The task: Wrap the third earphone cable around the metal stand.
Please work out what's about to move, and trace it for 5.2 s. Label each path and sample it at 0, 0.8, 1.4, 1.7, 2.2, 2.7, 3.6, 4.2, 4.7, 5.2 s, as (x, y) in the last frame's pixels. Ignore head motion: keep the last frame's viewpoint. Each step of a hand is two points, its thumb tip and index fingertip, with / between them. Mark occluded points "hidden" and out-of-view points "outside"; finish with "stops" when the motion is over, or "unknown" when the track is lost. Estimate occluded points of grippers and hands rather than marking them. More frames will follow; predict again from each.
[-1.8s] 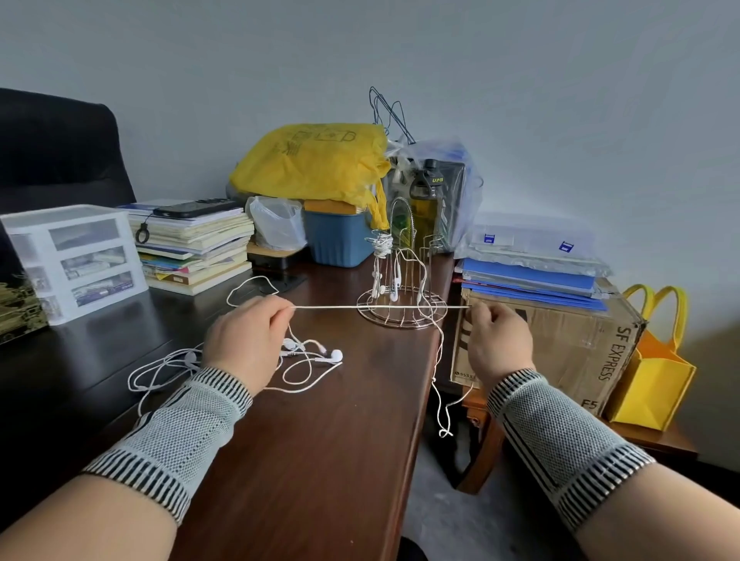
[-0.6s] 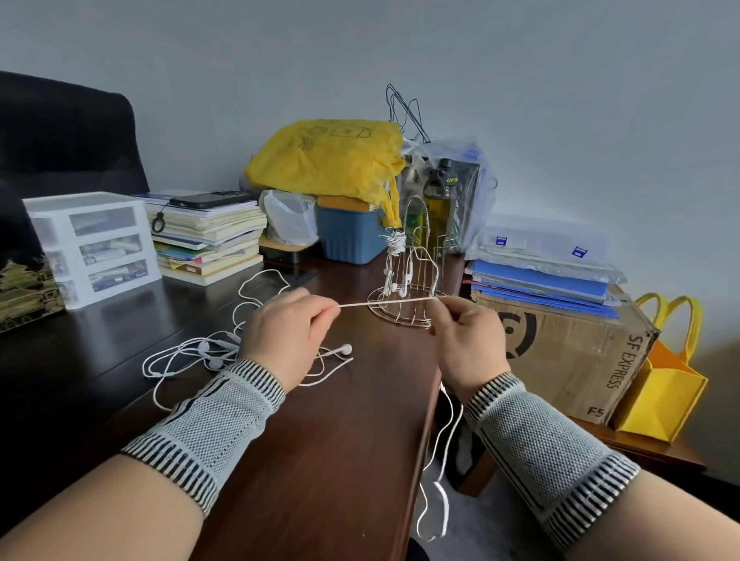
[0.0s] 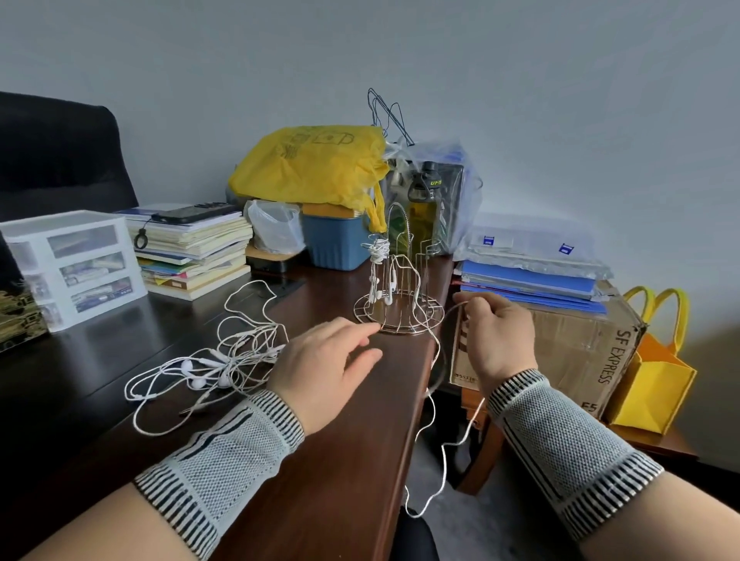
white earphone cable: (437, 347) (429, 325) (410, 275) (412, 278) (409, 284) (409, 287) (402, 294) (408, 299) (402, 294) (403, 278)
left hand: (378, 347)/(377, 327) (393, 268)/(394, 275) (400, 268)/(401, 271) (406, 281)/(406, 282) (403, 297)/(406, 299) (404, 297)/(411, 295) (404, 290)/(415, 292) (407, 288)/(418, 292) (401, 289)/(413, 290) (388, 278)/(398, 282)
right hand: (470, 300)/(447, 295) (449, 292)/(450, 311) (407, 287)/(406, 298) (407, 297)/(404, 297) (405, 305)/(402, 310) (412, 302)/(408, 317) (395, 318)/(399, 338) (416, 311)/(409, 322) (420, 308)/(408, 290) (421, 279)/(421, 286)

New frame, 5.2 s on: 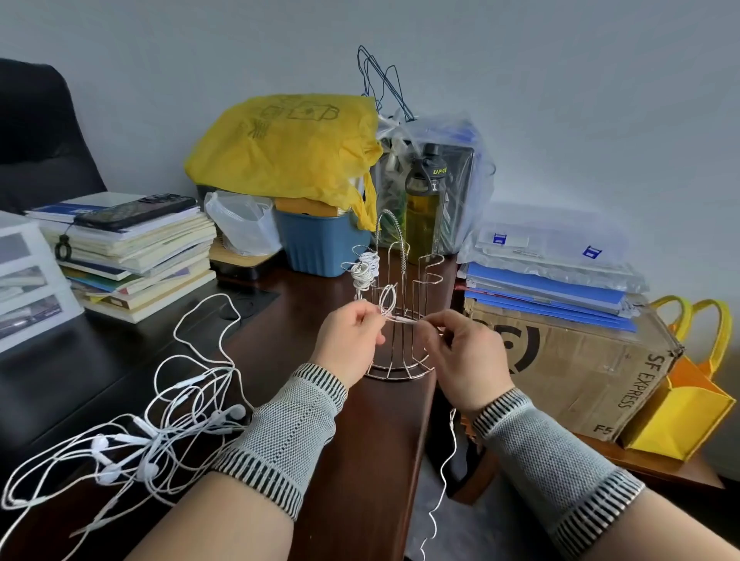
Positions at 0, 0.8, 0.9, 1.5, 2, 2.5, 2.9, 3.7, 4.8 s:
white earphone cable: (394, 315) (393, 306) (392, 305) (400, 305) (413, 315) (412, 314) (408, 307) (402, 303) (402, 309)
metal wire stand: (395, 302) (395, 302) (395, 301) (389, 312) (390, 313) (391, 315) (389, 311) (387, 309) (389, 317)
left hand: (375, 312)/(387, 321) (356, 303)/(373, 289) (367, 303)/(370, 279) (400, 302)/(394, 311) (405, 303)/(398, 317) (384, 304)/(399, 328) (394, 312)/(394, 310) (383, 330)/(399, 323) (381, 307)/(393, 344)
right hand: (418, 319)/(418, 325) (421, 305)/(416, 323) (420, 302)/(418, 319) (417, 293)/(425, 309) (433, 305)/(438, 323) (445, 310)/(441, 323) (445, 273)/(460, 299) (392, 317)/(383, 329) (425, 314)/(412, 291)

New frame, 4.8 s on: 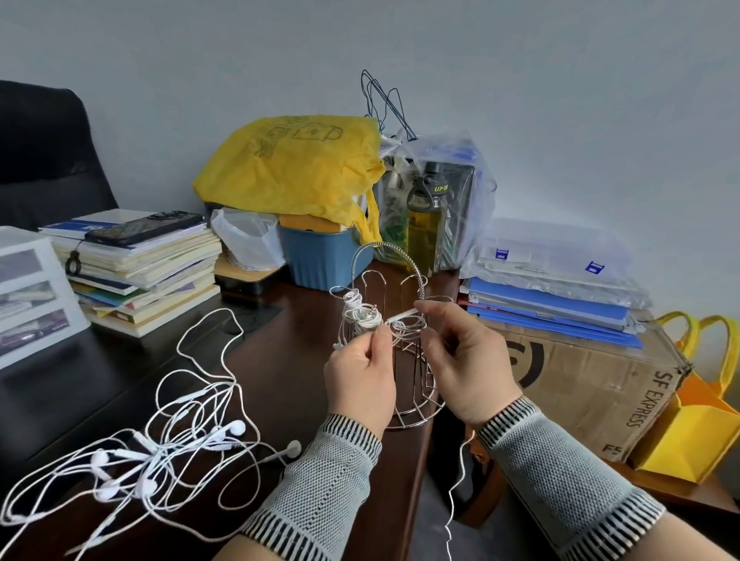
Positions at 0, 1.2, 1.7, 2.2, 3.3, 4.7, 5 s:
white earphone cable: (402, 324) (406, 325) (406, 327) (415, 333) (406, 339) (418, 333) (419, 335)
left hand: (381, 322)/(394, 359) (386, 338)/(383, 316) (393, 337)/(390, 321) (405, 343)/(407, 346) (406, 350)/(407, 350) (397, 336)/(409, 350) (398, 335)/(408, 370)
right hand: (424, 330)/(411, 306) (411, 372)/(407, 375) (429, 368)/(429, 376) (448, 304)/(456, 322) (409, 343)/(401, 340) (428, 341)/(427, 329) (432, 343)/(431, 333)

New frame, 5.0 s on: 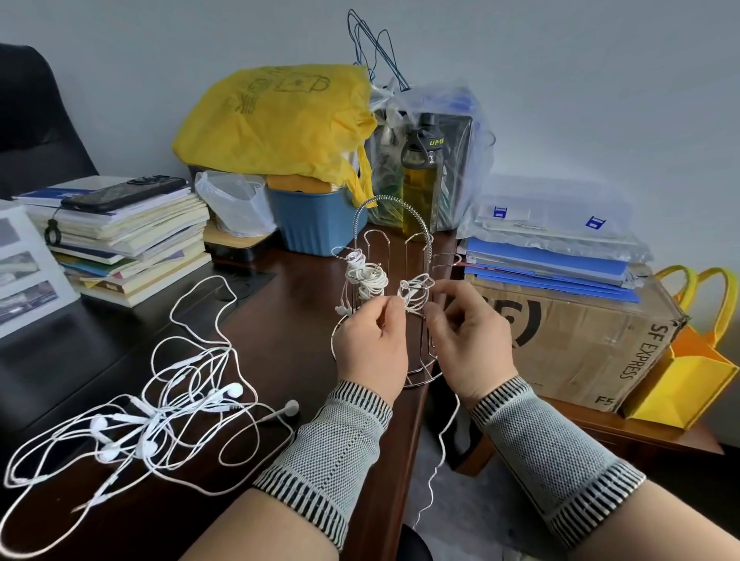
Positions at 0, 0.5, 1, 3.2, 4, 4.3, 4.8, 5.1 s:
metal wire stand: (392, 293) (391, 291) (395, 291) (398, 290) (405, 302) (407, 304) stops
left hand: (393, 294)/(404, 328) (391, 295)/(405, 323) (391, 293)/(404, 321) (395, 316)/(408, 316) (410, 320)/(414, 334) (429, 326)/(439, 353) (458, 334)/(449, 363) (433, 339)/(433, 368)
right hand: (428, 301)/(426, 290) (426, 289)/(422, 297) (426, 292)/(425, 302) (403, 327)/(411, 334) (455, 329)/(437, 311) (440, 318)/(435, 309) (435, 306)/(438, 313) (433, 296)/(438, 309)

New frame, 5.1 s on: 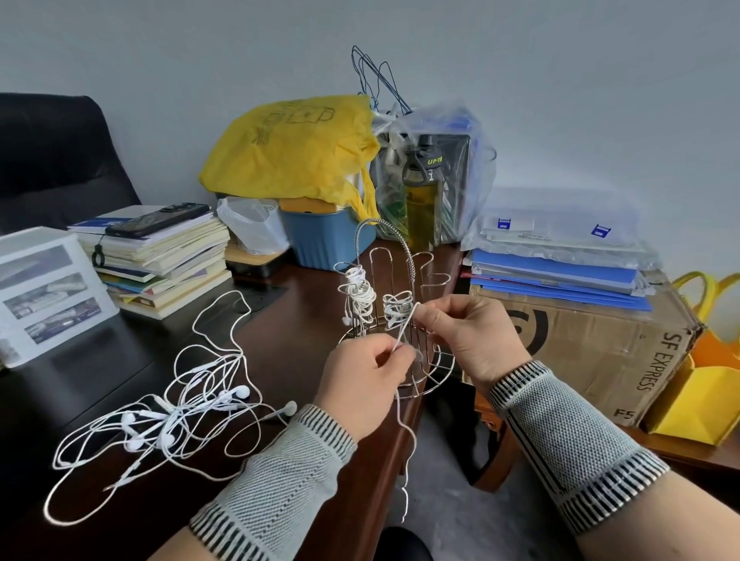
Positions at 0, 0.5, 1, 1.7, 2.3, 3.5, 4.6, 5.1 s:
left hand: (413, 344)/(413, 371) (368, 274)/(388, 310) (366, 325)/(382, 353) (392, 353)/(377, 382) (378, 297)/(381, 303) (375, 330)/(378, 355) (364, 349)/(367, 352) (382, 289)/(389, 317)
right hand: (412, 305)/(418, 317) (415, 284)/(421, 313) (412, 297)/(420, 314) (392, 339)/(373, 327) (412, 311)/(410, 317) (410, 303)/(415, 309) (394, 322)/(396, 322) (414, 301)/(411, 310)

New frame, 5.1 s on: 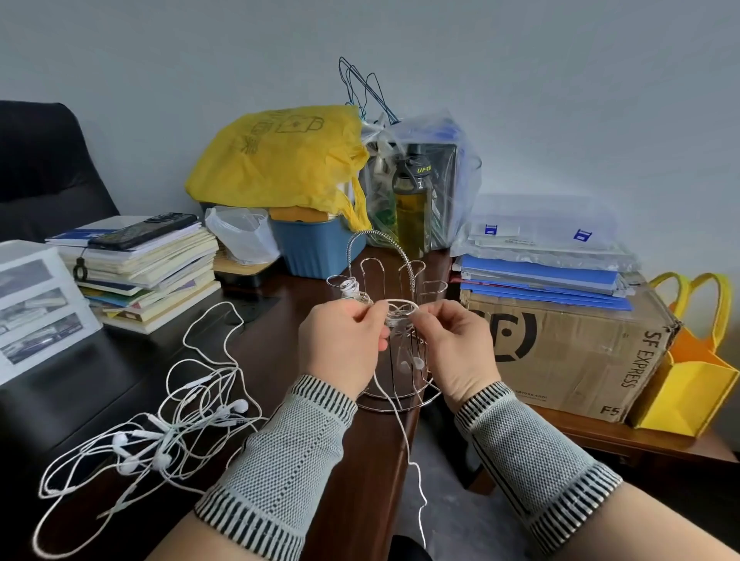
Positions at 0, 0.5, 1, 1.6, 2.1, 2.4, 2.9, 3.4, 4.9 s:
white earphone cable: (399, 315) (400, 314) (399, 320) (400, 320) (401, 321) (403, 321) (405, 323) (405, 322) (367, 354)
metal wire stand: (388, 324) (389, 323) (387, 322) (383, 319) (384, 319) (387, 319) (389, 321) (391, 321) (353, 354)
left hand: (383, 297)/(391, 325) (382, 305)/(394, 327) (377, 328)/(392, 351) (381, 333)/(386, 332) (383, 335)/(387, 324) (385, 333)/(389, 322) (385, 332)/(389, 320) (382, 331)/(383, 368) (348, 373)/(358, 365)
right hand: (415, 309)/(412, 317) (413, 300)/(409, 320) (418, 313)/(424, 331) (396, 337)/(406, 339) (411, 354)/(412, 362) (408, 353)/(408, 345) (411, 354)/(410, 373) (411, 362)/(409, 379) (371, 401)/(381, 407)

